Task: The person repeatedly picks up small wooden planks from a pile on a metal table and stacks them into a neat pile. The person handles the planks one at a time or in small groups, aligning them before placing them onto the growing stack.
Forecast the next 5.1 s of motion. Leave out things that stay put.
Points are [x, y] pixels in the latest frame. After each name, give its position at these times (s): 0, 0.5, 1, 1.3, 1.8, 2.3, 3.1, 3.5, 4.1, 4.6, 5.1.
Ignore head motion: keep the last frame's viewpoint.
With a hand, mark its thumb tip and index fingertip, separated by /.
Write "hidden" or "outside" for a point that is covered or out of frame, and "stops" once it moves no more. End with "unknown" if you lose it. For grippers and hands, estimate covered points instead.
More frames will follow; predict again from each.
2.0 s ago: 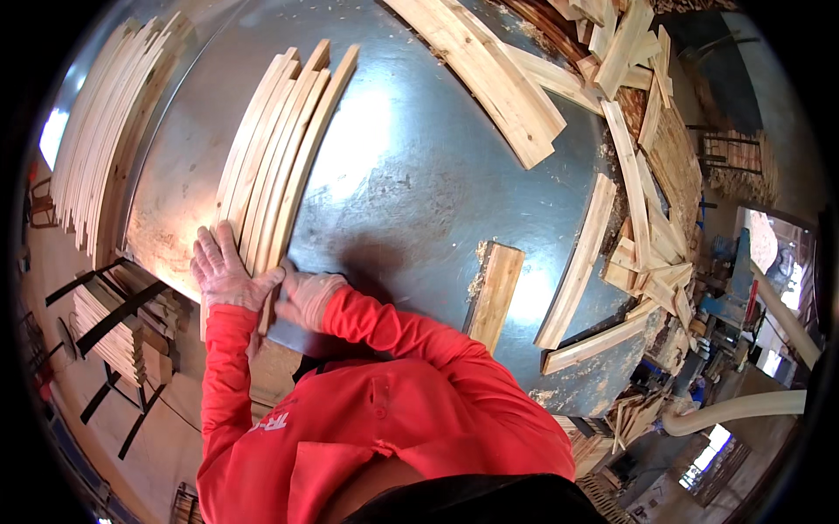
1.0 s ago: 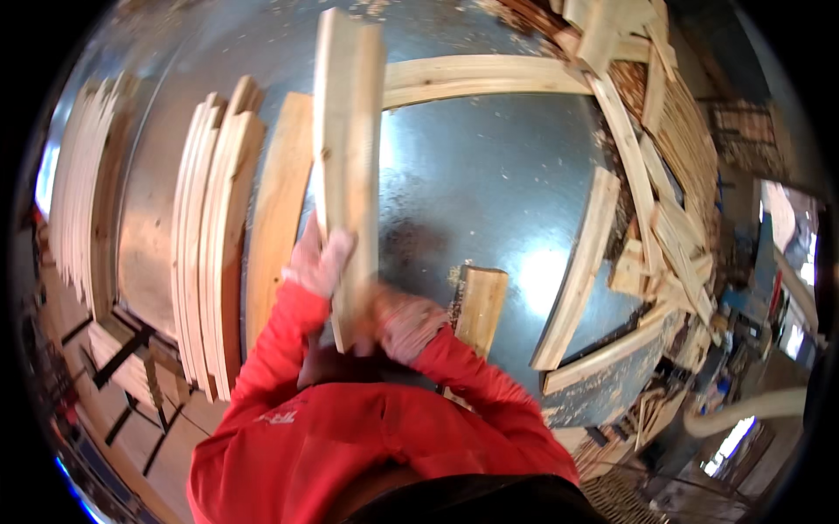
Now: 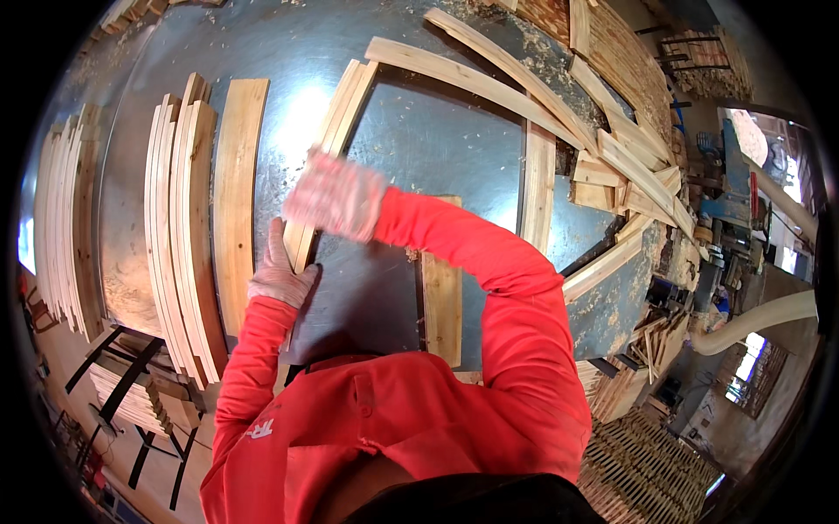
bundle of pale wooden planks: [178, 229] [178, 229] [178, 229] [178, 229] [178, 229] [178, 229] [178, 229] [178, 229] [232, 227] [88, 70] [236, 164]
tan plank with small knots: [236, 199] [236, 199] [236, 199] [236, 199] [236, 199] [236, 199] [240, 193] [254, 207] hidden hidden hidden
small bunch of pale planks: [328, 155] [312, 174] [317, 178] [323, 170] [312, 191] [321, 226] [345, 237] [291, 231] hidden hidden hidden
long knotty pale plank: [485, 89] [485, 89] [485, 89] [485, 89] [450, 190] [353, 245] hidden hidden hidden hidden hidden
narrow pale plank: [522, 72] [451, 57] [544, 76] outside hidden hidden hidden hidden hidden hidden hidden
orange-brown plank: [442, 288] [442, 288] [442, 288] [442, 288] [442, 288] [427, 270] hidden hidden hidden hidden hidden
left hand: [316, 269]/[270, 221] [299, 274]/[266, 231] [305, 269]/[273, 227] [311, 267]/[275, 224] [310, 261]/[275, 221] [345, 255]/[286, 220] [283, 271]/[231, 245] [257, 313]/[239, 287] [158, 187]/[173, 160] unknown
right hand: [323, 165]/[304, 163] [485, 130]/[510, 90] [517, 180]/[547, 148] outside [423, 189]/[451, 154] [405, 310]/[440, 274] [323, 253]/[391, 201] [278, 253]/[328, 187] [249, 141]/[250, 142] outside [258, 203]/[287, 164]

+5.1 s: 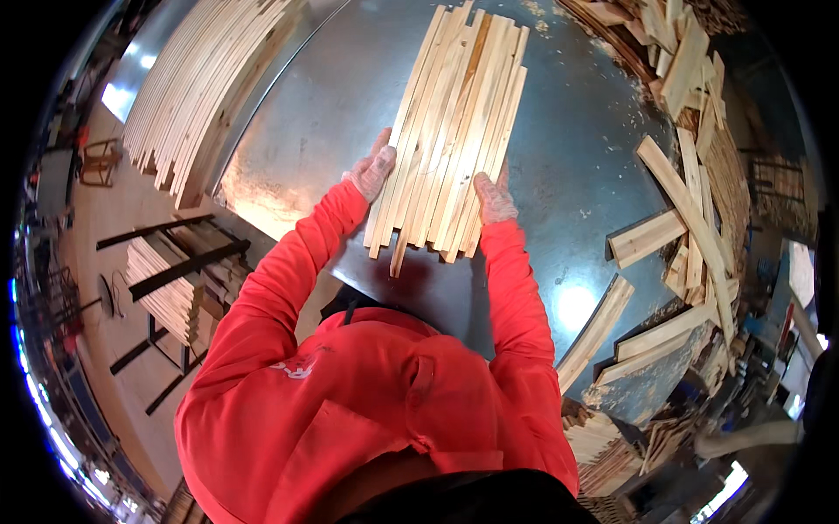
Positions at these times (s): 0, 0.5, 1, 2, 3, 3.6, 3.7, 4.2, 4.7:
bundle of pale wooden planks: [452, 134] [344, 129] [262, 118] [256, 109] [223, 100] stops
reddish wooden plank: hidden hidden [245, 84] [230, 81] [215, 11] [332, 45] [338, 52] [404, 137] [404, 137]
pair of pale streaked planks: hidden hidden hidden hidden hidden [121, 145] [101, 146] [141, 223] [238, 180]
left hand: [390, 151]/[386, 135] [290, 163]/[269, 149] [259, 176]/[225, 136] [229, 134]/[198, 109] [150, 187]/[141, 184] [81, 209]/[80, 203] [63, 232]/[63, 225] [50, 274]/[59, 257] [161, 92]/[186, 89]
right hand: [476, 176]/[499, 158] [343, 203]/[385, 160] [257, 192]/[274, 152] outside [269, 64]/[286, 41] [349, 149]/[377, 129] [359, 157]/[386, 140] [462, 176]/[487, 162] [311, 293]/[321, 227]

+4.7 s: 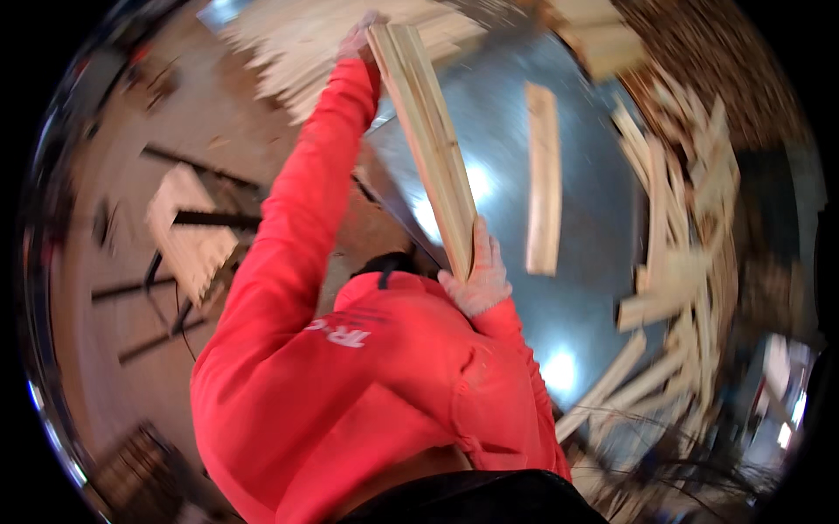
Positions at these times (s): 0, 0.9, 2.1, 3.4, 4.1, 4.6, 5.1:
reddish wooden plank: [544, 179] [544, 179] [544, 179] [544, 179] [544, 179] [544, 179] [659, 163]
pair of pale streaked planks: [430, 147] [591, 391] [607, 381] [522, 497] hidden hidden hidden
long pale plank: hidden [646, 255] [668, 315] [565, 338] [570, 380] [575, 299] [607, 230]
pinkish pale plank: hidden [598, 404] [598, 404] [598, 404] [598, 404] [645, 440] hidden
left hand: [379, 24]/[396, 40] [636, 272]/[664, 271] [661, 325]/[656, 351] [605, 345]/[603, 326] [618, 373]/[607, 366] [602, 302]/[599, 295] [638, 201]/[628, 173]
right hand: [446, 275]/[487, 220] [525, 403]/[555, 400] [548, 429]/[568, 407] [521, 499]/[521, 498] [594, 458]/[606, 465] [612, 425]/[624, 438] [598, 426]/[620, 432]

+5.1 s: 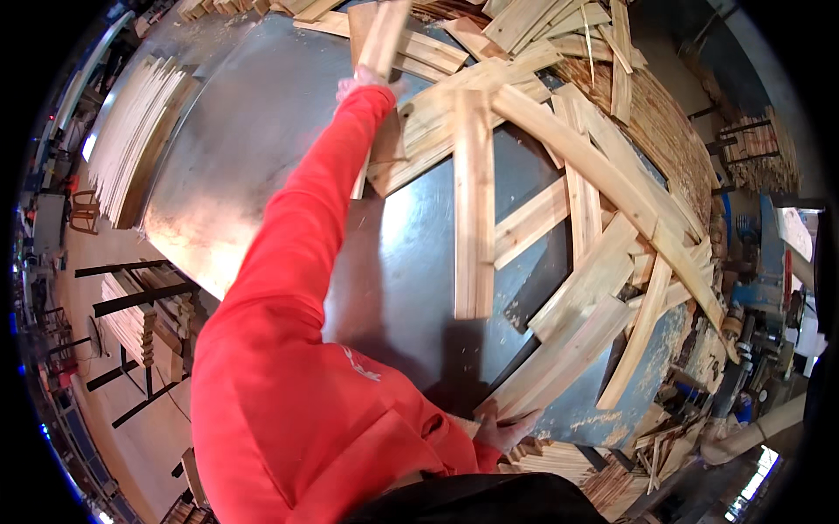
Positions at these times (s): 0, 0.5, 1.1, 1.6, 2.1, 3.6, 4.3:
reddish wooden plank: [384, 33] [313, 161] [285, 209] hidden hidden hidden hidden
wide pale plank: [557, 360] [361, 100] [322, 160] hidden hidden hidden hidden
stack of pale and pinkish planks: hidden hidden hidden [307, 200] [251, 187] [227, 151] [225, 153]
reddish streaked plank: [473, 203] [473, 203] [473, 203] [473, 203] [387, 201] hidden hidden
brown knotty plank: hidden hidden hidden hidden hidden [383, 96] [323, 168]
left hand: [381, 92]/[347, 75] [295, 166]/[300, 161] [292, 222]/[297, 212] [314, 219]/[307, 204] [247, 236]/[218, 199] [226, 224]/[196, 194] [231, 218]/[203, 183]
right hand: [496, 402]/[542, 402] [343, 191]/[376, 147] [420, 167]/[447, 135] [463, 211]/[526, 217] [392, 263]/[431, 215] [391, 113]/[409, 104] [400, 80]/[438, 53]

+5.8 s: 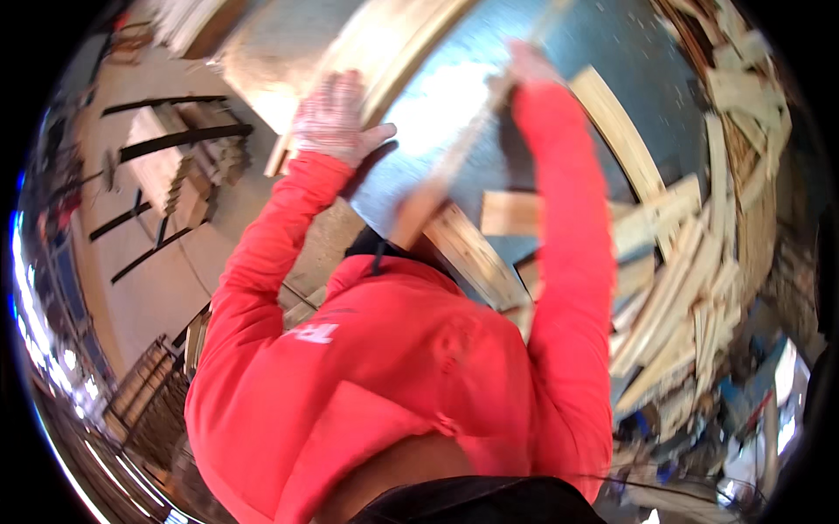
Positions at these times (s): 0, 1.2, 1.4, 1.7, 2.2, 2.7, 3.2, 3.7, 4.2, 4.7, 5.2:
pair of tan planks: hidden [433, 101] [433, 101] [433, 101] [433, 101] [440, 63] [415, 86] [410, 110] [439, 79] [439, 60] hidden
rough pale planks: hidden [543, 220] [507, 170] [498, 148] [544, 164] hidden hidden hidden hidden hidden hidden
pair of golden planks: hidden [569, 281] [584, 269] [603, 241] [589, 233] [589, 233] [577, 246] [547, 205] [513, 150] [492, 73] [445, 94]
left hand: [383, 127]/[353, 78] [533, 233]/[524, 209] [502, 189]/[495, 173] [483, 157]/[483, 144] [518, 175]/[523, 161] [406, 152]/[404, 104] [440, 177]/[446, 133] [436, 180]/[420, 151] [407, 176]/[401, 122] [429, 189]/[412, 136] unknown
right hand: [495, 56]/[496, 58] [576, 257]/[607, 291] [578, 251]/[614, 272] [578, 233]/[630, 252] [512, 248]/[527, 226] [707, 142]/[720, 155] [552, 272]/[564, 250] [554, 219]/[525, 196] [479, 172]/[497, 156] [449, 109]/[455, 95] [566, 156]/[574, 149]

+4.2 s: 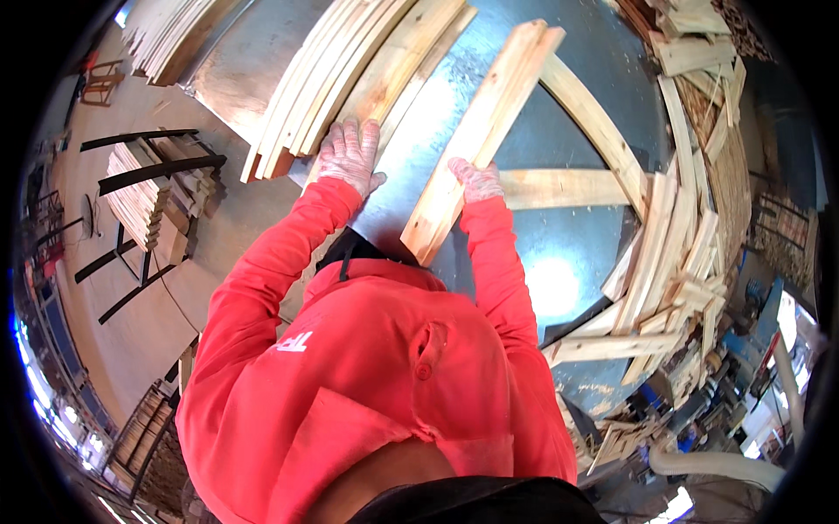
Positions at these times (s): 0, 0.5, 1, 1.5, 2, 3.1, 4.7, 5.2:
stack of pale and pinkish planks: [315, 72] [315, 72] [315, 72] [315, 72] [315, 72] [315, 72] [329, 84] [319, 85]
pair of tan planks: [400, 72] [397, 49] hidden hidden hidden hidden hidden hidden
pair of golden planks: [478, 138] [450, 66] [407, 92] [407, 92] [407, 92] [407, 92] [385, 101] hidden
pale knotty plank: [596, 127] [596, 127] [596, 127] [577, 119] [574, 117] [486, 125] hidden hidden
smooth pale plank: [557, 187] [557, 187] [557, 187] [557, 187] [557, 187] [564, 188] [411, 92] [439, 81]
left hand: [378, 170]/[368, 118] [399, 170]/[379, 124] outside outside outside [457, 167]/[448, 144] [282, 99]/[258, 90] [399, 162]/[401, 116]
right hand: [447, 156]/[463, 141] [411, 99]/[415, 86] [528, 131]/[536, 125] [571, 147]/[610, 119] [564, 135]/[603, 110] [531, 180]/[565, 185] [411, 100]/[430, 85] [486, 92]/[486, 71]

